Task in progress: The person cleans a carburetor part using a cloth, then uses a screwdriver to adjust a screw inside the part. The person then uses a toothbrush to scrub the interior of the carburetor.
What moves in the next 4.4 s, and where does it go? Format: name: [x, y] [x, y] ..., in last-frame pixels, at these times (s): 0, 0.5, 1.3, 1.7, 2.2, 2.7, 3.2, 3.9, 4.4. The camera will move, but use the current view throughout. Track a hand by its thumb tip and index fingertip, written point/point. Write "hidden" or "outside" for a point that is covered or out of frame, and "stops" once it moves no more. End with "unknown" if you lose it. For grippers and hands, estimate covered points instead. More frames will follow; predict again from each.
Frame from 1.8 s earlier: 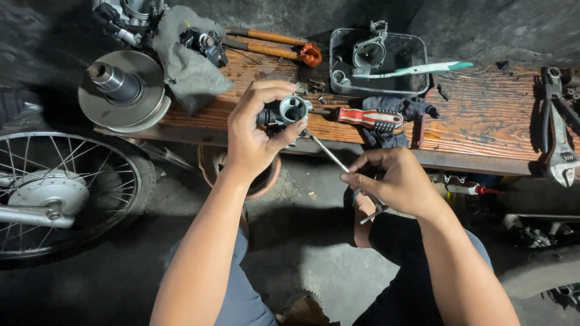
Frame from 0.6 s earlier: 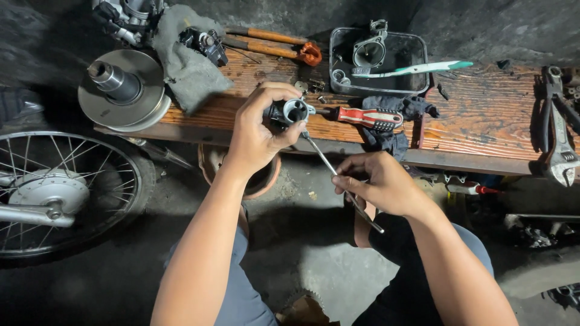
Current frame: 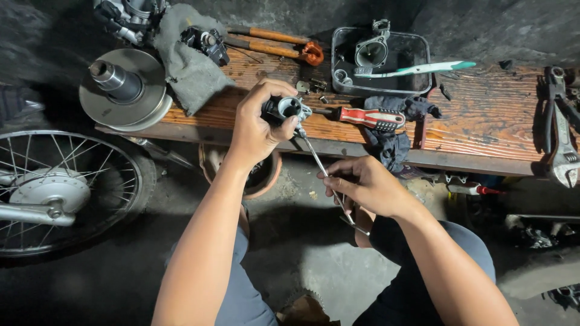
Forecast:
right hand: [328, 181]/[323, 184] [325, 181]/[323, 184] [319, 180]/[319, 183] [317, 175]/[314, 181] [314, 170]/[311, 180] [317, 170]/[315, 181] [318, 170]/[315, 179] [314, 169]/[314, 176] [314, 167]/[316, 175]

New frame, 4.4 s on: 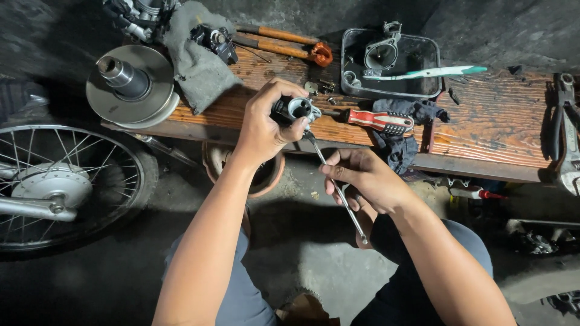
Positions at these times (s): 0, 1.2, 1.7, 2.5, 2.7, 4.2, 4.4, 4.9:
metal T-handle wrench: [335, 186] [336, 185] [333, 184] [334, 185] [332, 185] [333, 184] [333, 185] [412, 152]
right hand: [321, 168]/[322, 176] [322, 169]/[325, 173] [320, 165]/[318, 174] [316, 169]/[324, 170] [319, 159]/[319, 172] [318, 156]/[318, 163] [315, 162]/[319, 161] [438, 129]/[441, 125]

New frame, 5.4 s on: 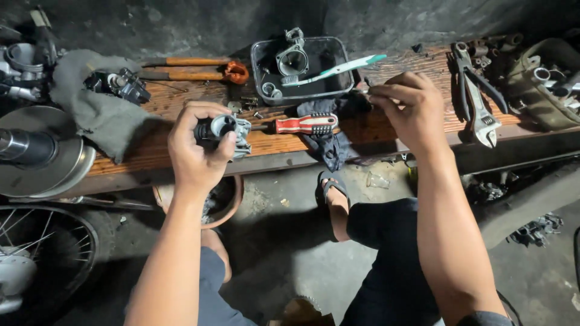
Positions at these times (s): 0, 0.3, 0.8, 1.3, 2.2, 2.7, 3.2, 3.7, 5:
silver carburetor body: [225, 133] [223, 121] [214, 111] [213, 110] [214, 103] [207, 102] [186, 95] [190, 91] [259, 62]
metal T-handle wrench: [399, 103] [384, 100] [374, 99] stops
green and white toothbrush: [335, 70] [335, 70] [335, 70] [335, 70] [335, 70] [335, 70] [335, 70] [335, 70] [351, 52]
small brass screw: hidden hidden hidden hidden [245, 106] [239, 104] [236, 97] hidden hidden
left hand: [237, 129]/[221, 121] [235, 119]/[218, 110] [233, 112]/[214, 100] [230, 108]/[210, 96] [232, 101]/[212, 89] [226, 99]/[205, 89] [194, 91]/[177, 83] [172, 79]/[170, 78] [241, 31]/[244, 41]
right hand: [374, 96]/[372, 92] [356, 96]/[354, 89] [250, 121]/[247, 120] [239, 118]/[242, 115] [248, 112]/[252, 106] [242, 110]/[246, 105] [244, 103]/[246, 99] [249, 106]/[245, 99] [389, 30]/[377, 46]

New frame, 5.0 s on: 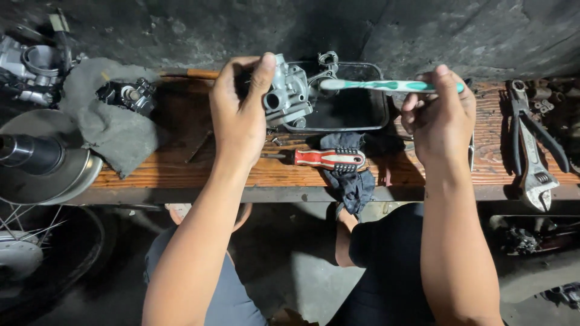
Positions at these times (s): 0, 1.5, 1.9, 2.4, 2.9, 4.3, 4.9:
silver carburetor body: [285, 92] [301, 90] [300, 90] [299, 89] [302, 89] [220, 92] outside
green and white toothbrush: [391, 86] [376, 87] [390, 77] [380, 90] [385, 89] [364, 101] [334, 111]
left hand: [269, 59]/[271, 65] [296, 54]/[297, 73] [293, 53]/[295, 71] [294, 54]/[294, 71] [297, 53]/[291, 65] [185, 76]/[205, 65] outside
right hand: [441, 67]/[422, 82] [424, 67]/[402, 82] [442, 63]/[421, 76] [428, 68]/[408, 85] [434, 68]/[415, 84] [392, 83]/[401, 85] [167, 146]/[156, 107]

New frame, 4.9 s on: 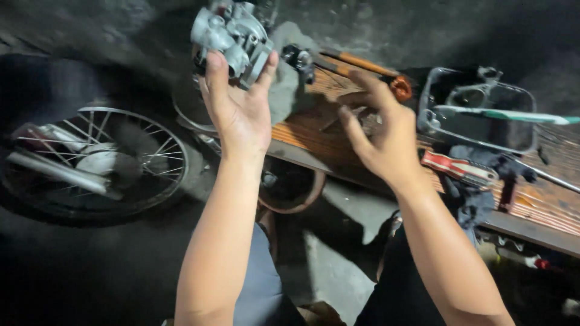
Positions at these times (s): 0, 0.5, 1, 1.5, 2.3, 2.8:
silver carburetor body: [232, 42] [238, 78] [261, 79] [360, 101] [402, 112] [392, 112]
grey cloth: [285, 81] [285, 81] [434, 54] [391, 136] [421, 149] [429, 154]
left hand: [214, 60]/[217, 36] [230, 76]/[218, 50] [261, 76]/[248, 50] [376, 109]/[364, 81] [425, 122]/[408, 93] [405, 108]/[397, 85]
right hand: [344, 110]/[353, 75] [282, 72]/[280, 64] [488, 59]/[486, 60] [381, 134]/[390, 124] [422, 136]/[419, 126] [453, 124]/[445, 120]

